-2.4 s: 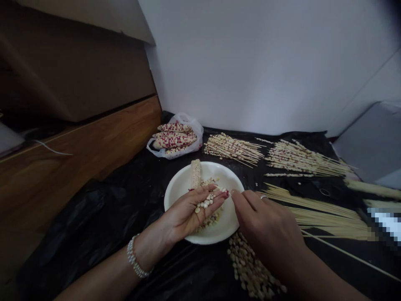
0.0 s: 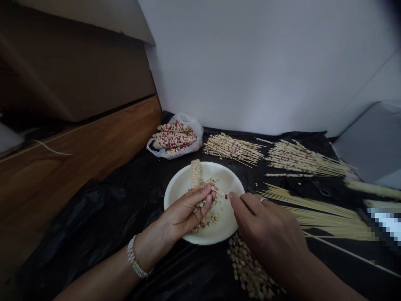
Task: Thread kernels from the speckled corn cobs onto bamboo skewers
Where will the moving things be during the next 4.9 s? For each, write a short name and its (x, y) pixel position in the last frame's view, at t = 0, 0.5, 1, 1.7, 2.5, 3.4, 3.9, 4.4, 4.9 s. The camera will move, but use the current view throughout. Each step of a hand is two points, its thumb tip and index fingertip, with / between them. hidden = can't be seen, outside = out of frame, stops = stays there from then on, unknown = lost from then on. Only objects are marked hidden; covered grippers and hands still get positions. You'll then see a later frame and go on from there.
right hand: (243, 210)/(231, 197) (242, 210)/(230, 198) (241, 209)/(229, 197) (244, 206)/(233, 195) (240, 205)/(232, 199) (243, 205)/(234, 203) (245, 207)/(235, 209) (246, 210)/(234, 207) (245, 209)/(232, 203)

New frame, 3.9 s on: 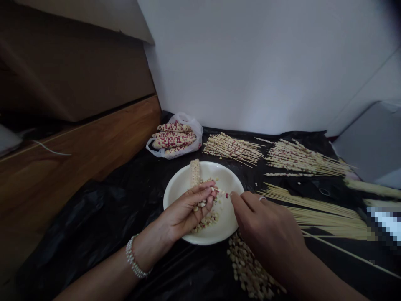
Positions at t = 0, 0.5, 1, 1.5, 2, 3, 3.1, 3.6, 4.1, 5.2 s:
bamboo skewer with corn kernels: (305, 232) (305, 231) (304, 230) (303, 234) (296, 237) (262, 212) (262, 213) (271, 219) (275, 219) (242, 229)
handful of corn kernels: (201, 203) (201, 204) (201, 204) (201, 205) (203, 205) (187, 189) (187, 189) (189, 190) (193, 196) (202, 206)
left hand: (211, 192)/(211, 184) (211, 192)/(212, 184) (210, 192)/(210, 183) (209, 193)/(209, 183) (210, 196)/(209, 182) (188, 169)/(193, 164) (188, 171)/(193, 165) (193, 175)/(193, 166) (197, 179)/(196, 170) (206, 186)/(231, 197)
right hand: (245, 207)/(235, 209) (246, 210)/(234, 207) (245, 209)/(232, 203) (243, 210)/(232, 200) (242, 211)/(230, 200) (262, 217)/(258, 226) (268, 221)/(254, 227) (262, 227)/(244, 227) (255, 220)/(241, 221) (213, 223)/(204, 218)

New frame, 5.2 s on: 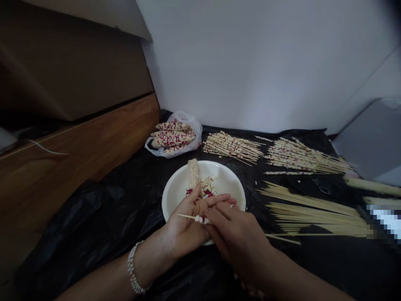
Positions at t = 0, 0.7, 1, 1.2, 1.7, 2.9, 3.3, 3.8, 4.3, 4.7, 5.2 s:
bamboo skewer with corn kernels: (241, 228) (291, 217) (298, 221) (298, 221) (300, 222) (305, 234) (304, 233) (304, 233) (304, 234) (303, 237) (297, 239)
left hand: (205, 186)/(230, 196) (210, 194)/(212, 185) (206, 190)/(207, 183) (207, 190)/(208, 184) (206, 188)/(206, 182) (208, 189)/(209, 183) (207, 188)/(208, 182) (207, 188)/(208, 182) (206, 188)/(207, 182) (206, 186)/(208, 182) (209, 190)/(210, 186)
right hand: (211, 222)/(203, 218) (234, 197)/(228, 190) (236, 200)/(228, 191) (237, 200)/(228, 190) (240, 201)/(229, 191) (242, 208)/(229, 188) (244, 210)/(228, 190) (243, 208)/(230, 189) (241, 208)/(229, 188) (241, 210)/(228, 189) (238, 211)/(226, 191)

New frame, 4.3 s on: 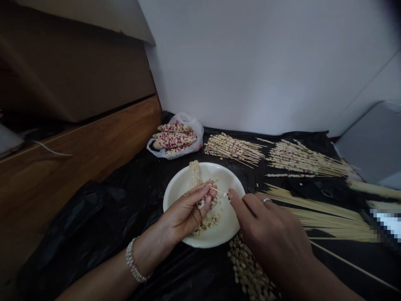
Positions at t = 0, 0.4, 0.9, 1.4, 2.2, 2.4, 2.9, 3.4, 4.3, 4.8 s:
bamboo skewer with corn kernels: (307, 238) (305, 241) (299, 243) (309, 239) (308, 240) (307, 240) (307, 242) (306, 242) (298, 241) (294, 242)
left hand: (208, 190)/(209, 184) (207, 188)/(209, 184) (211, 192)/(211, 188) (213, 202)/(219, 189) (209, 191)/(209, 185) (207, 187)/(208, 184) (207, 190)/(208, 183) (208, 190)/(209, 186) (210, 191)/(213, 186) (211, 191)/(216, 191)

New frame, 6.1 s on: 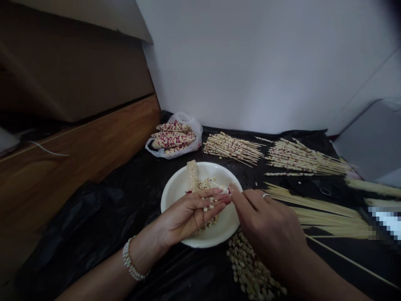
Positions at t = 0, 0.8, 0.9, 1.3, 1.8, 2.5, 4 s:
handful of corn kernels: (209, 205) (205, 202) (205, 202) (203, 204) (188, 190) (199, 203) (204, 205)
left hand: (213, 205)/(221, 191) (212, 197)/(213, 187) (210, 194)/(212, 186) (211, 194)/(214, 187) (195, 180)/(198, 172) (208, 190)/(210, 183) (212, 194)/(211, 189)

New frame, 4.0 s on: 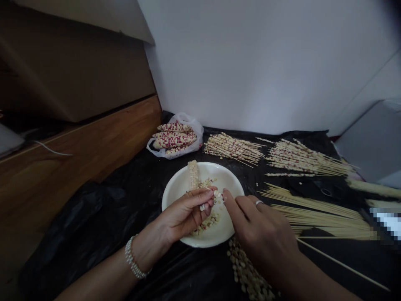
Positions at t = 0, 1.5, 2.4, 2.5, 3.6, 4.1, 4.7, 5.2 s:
bamboo skewer with corn kernels: (299, 239) (303, 232) (302, 234) (302, 235) (300, 234) (305, 234) stops
left hand: (212, 195)/(211, 190) (205, 190)/(211, 182) (206, 188)/(208, 182) (207, 188)/(209, 182) (207, 189)/(211, 186) (204, 187)/(210, 183) (209, 193)/(209, 183) (207, 189)/(210, 181)

